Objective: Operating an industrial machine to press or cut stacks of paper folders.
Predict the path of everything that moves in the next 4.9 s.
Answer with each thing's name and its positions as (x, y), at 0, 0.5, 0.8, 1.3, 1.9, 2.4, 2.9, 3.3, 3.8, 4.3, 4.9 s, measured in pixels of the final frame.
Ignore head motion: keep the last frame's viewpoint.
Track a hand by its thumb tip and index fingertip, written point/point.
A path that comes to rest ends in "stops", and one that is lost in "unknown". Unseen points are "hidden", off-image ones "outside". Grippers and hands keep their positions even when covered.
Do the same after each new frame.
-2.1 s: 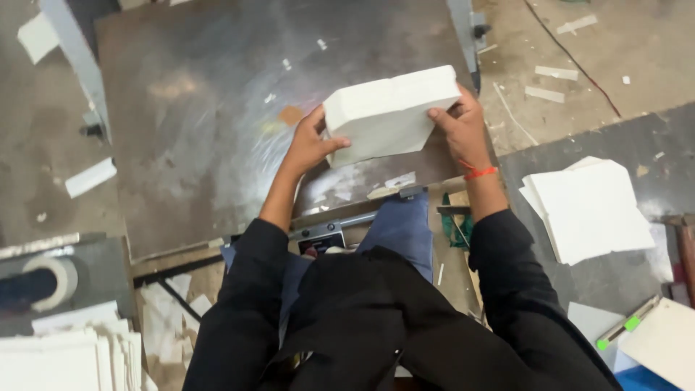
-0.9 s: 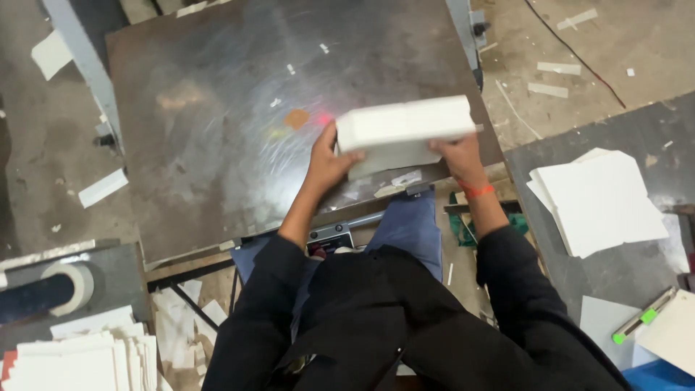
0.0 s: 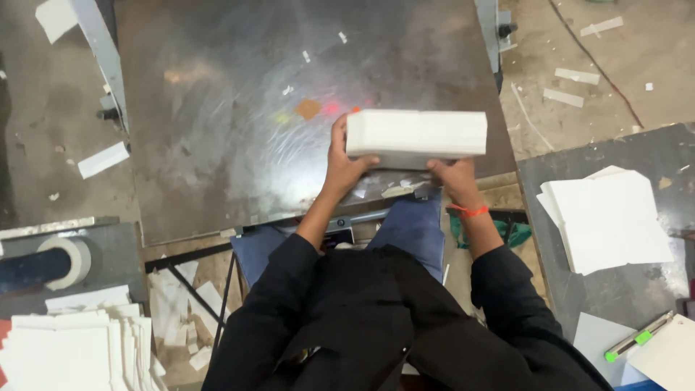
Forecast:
stack of white paper blanks: (416, 138) (418, 139) (422, 132) (422, 142) (407, 174) (417, 178) (412, 182) (413, 176) (412, 183) (425, 186) (641, 219)
left hand: (381, 156)/(355, 115) (383, 158)/(363, 121) (389, 159)/(363, 126) (368, 147)/(373, 146) (372, 191)/(376, 177) (393, 199)/(391, 184) (383, 197)/(386, 187) (382, 203)/(381, 189) (387, 210)/(387, 196) (402, 216)/(403, 206) (444, 246)/(457, 241)
right hand: (426, 160)/(441, 130) (433, 158)/(440, 144) (431, 152)/(442, 135) (448, 158)/(441, 156) (490, 188)/(464, 184) (464, 197)/(479, 191) (464, 197)/(489, 192) (461, 187)/(497, 176) (476, 205)/(464, 201) (448, 219)/(449, 205) (653, 257)/(642, 239)

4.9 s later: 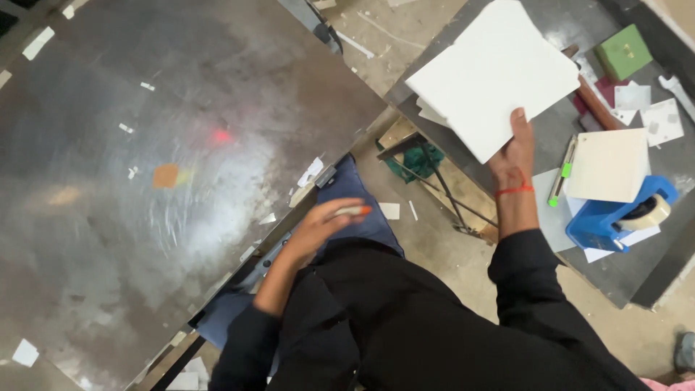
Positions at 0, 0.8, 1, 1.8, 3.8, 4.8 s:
stack of white paper blanks: (493, 78) (473, 62) (488, 92) stops
white die-cut paper sheet: hidden hidden (486, 60) (211, 130) hidden hidden
left hand: (347, 217)/(360, 202) (305, 257)/(296, 246) (302, 256)/(295, 248) (300, 247)/(290, 238) outside outside
right hand: (516, 107)/(504, 94) (488, 90)/(495, 81) (462, 118)/(478, 102) (249, 154)/(217, 153) unknown

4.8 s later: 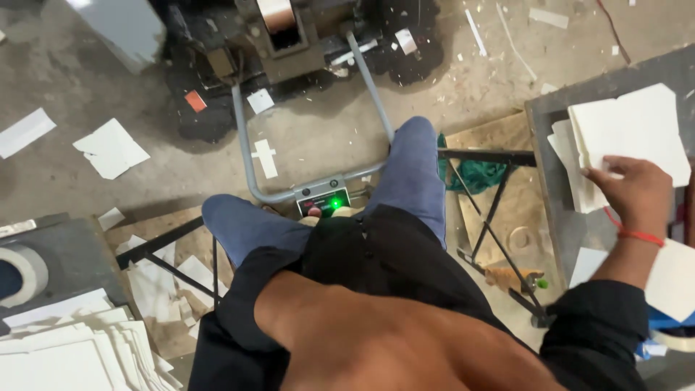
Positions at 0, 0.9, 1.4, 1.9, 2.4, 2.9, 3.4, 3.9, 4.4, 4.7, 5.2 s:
white die-cut paper sheet: hidden outside (237, 164) (40, 383) (46, 374) (46, 374) (46, 374) (46, 374) (46, 374) (46, 374) hidden
white die-cut paper sheet: (632, 137) outside (321, 11) (311, 14) outside hidden hidden hidden outside (322, 116) outside
white die-cut paper sheet: hidden hidden hidden hidden hidden (654, 151) (628, 169) (638, 165) outside (336, 24) (323, 15)
left hand: outside (365, 98)/(365, 91) (235, 216)/(238, 189) (114, 377)/(90, 381) (280, 197)/(271, 190) (262, 168)/(258, 162) (292, 183)/(288, 182) (294, 181)/(289, 188) (367, 71)/(364, 47) (335, 177)/(328, 135) (92, 381)/(82, 374)
right hand: (590, 172)/(611, 165) (542, 73)/(546, 39) (369, 50)/(337, 37) (350, 62)/(329, 41) outside (597, 133)/(632, 123) (592, 194)/(622, 186) (601, 189)/(605, 189) (478, 62)/(467, 33) (365, 69)/(337, 50) (358, 50)/(328, 39)

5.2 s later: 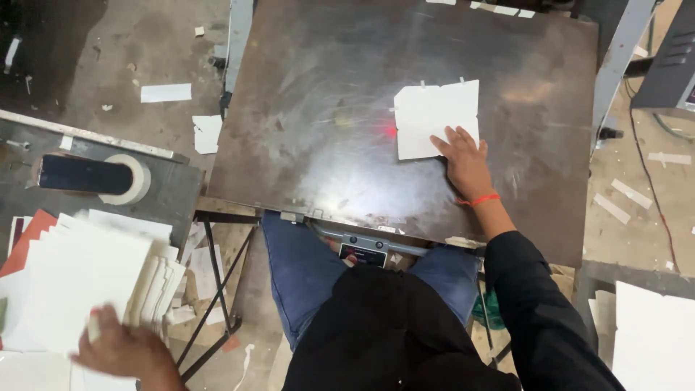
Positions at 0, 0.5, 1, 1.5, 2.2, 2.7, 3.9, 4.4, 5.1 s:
white die-cut paper sheet: (437, 119) (440, 123) (86, 298) stops
white die-cut paper sheet: hidden hidden hidden (674, 362) (690, 364) (654, 216) (430, 124) (460, 62) (460, 62)
left hand: (126, 316)/(122, 306) (268, 263)/(267, 253) (359, 243)/(355, 239) (342, 225)/(338, 220) (359, 235)/(357, 233) (467, 179)/(468, 168) (172, 297)/(153, 291) (354, 237)/(354, 222) (325, 232)/(317, 229)
right hand: (454, 153)/(435, 137) (437, 133)/(448, 117) (594, 201)/(608, 181) (607, 349)/(643, 363) (640, 366)/(645, 375) (612, 248)/(618, 239) (432, 164)/(437, 137) (487, 127)/(490, 113) (621, 360)/(649, 361)

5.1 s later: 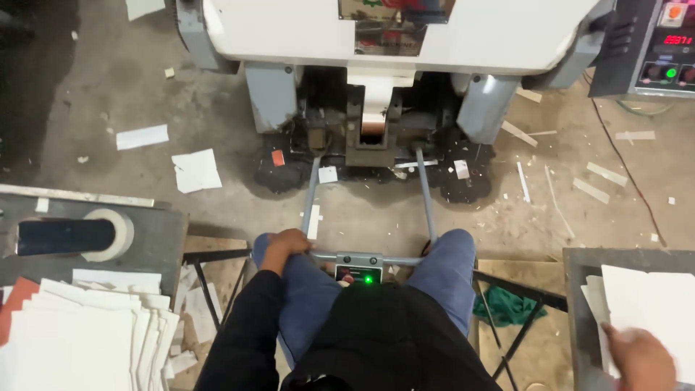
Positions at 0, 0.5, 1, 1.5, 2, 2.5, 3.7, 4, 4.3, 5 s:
white die-cut paper sheet: (414, 61) (414, 61) (414, 61) (389, 191) (61, 340) (70, 333) stops
white die-cut paper sheet: (654, 317) (677, 342) outside (409, 133) (393, 123) (405, 124) hidden hidden hidden (375, 168)
white die-cut paper sheet: hidden hidden hidden hidden hidden hidden (658, 316) (660, 314) (658, 311) (408, 125)
left hand: (315, 246)/(307, 244) (352, 245)/(350, 246) (395, 225)/(399, 219) (375, 240)/(383, 202) (111, 379)/(106, 362) (266, 274)/(264, 263) (347, 242)/(341, 247) (348, 246)/(342, 252) (348, 248)/(347, 250) (389, 216)/(389, 180)
right hand: (619, 331)/(645, 327) (624, 353)/(633, 363) (669, 316)/(669, 303) (428, 168)/(411, 150) (422, 151)/(401, 139) (405, 133)/(409, 125) (611, 334)/(643, 332) (614, 327)/(621, 336) (623, 330)/(631, 330) (426, 160)/(413, 142)

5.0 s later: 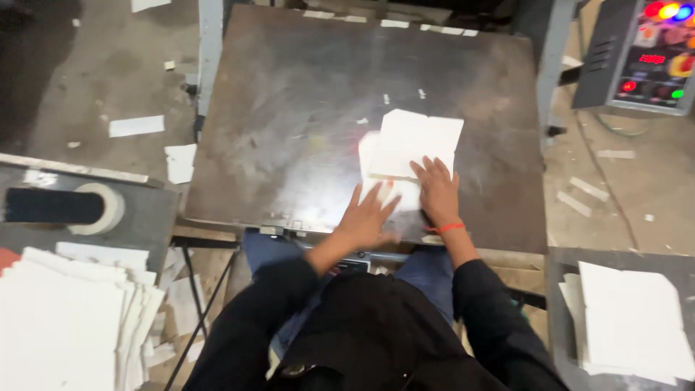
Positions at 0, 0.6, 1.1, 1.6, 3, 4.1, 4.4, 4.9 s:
white die-cut paper sheet: (382, 182) (51, 335) (61, 323) (61, 323) (61, 323) hidden hidden hidden
white die-cut paper sheet: (416, 144) (396, 137) (402, 135) (429, 39) (429, 39) (51, 330) (55, 347) (55, 347)
white die-cut paper sheet: hidden hidden hidden hidden outside (397, 139) (391, 143) (400, 100)
left hand: (392, 231)/(394, 196) (109, 377)/(101, 365) (294, 263)/(292, 252) (348, 254)/(343, 254) (401, 251)/(414, 250) (100, 368)/(93, 354) (153, 352)/(148, 354) (330, 249)/(329, 238)
right hand: (430, 179)/(419, 160) (423, 167)/(402, 155) (402, 149)/(404, 135) (612, 280)/(629, 272) (679, 327)/(685, 307) (420, 168)/(399, 154) (399, 176)/(395, 151) (412, 132)/(423, 103)

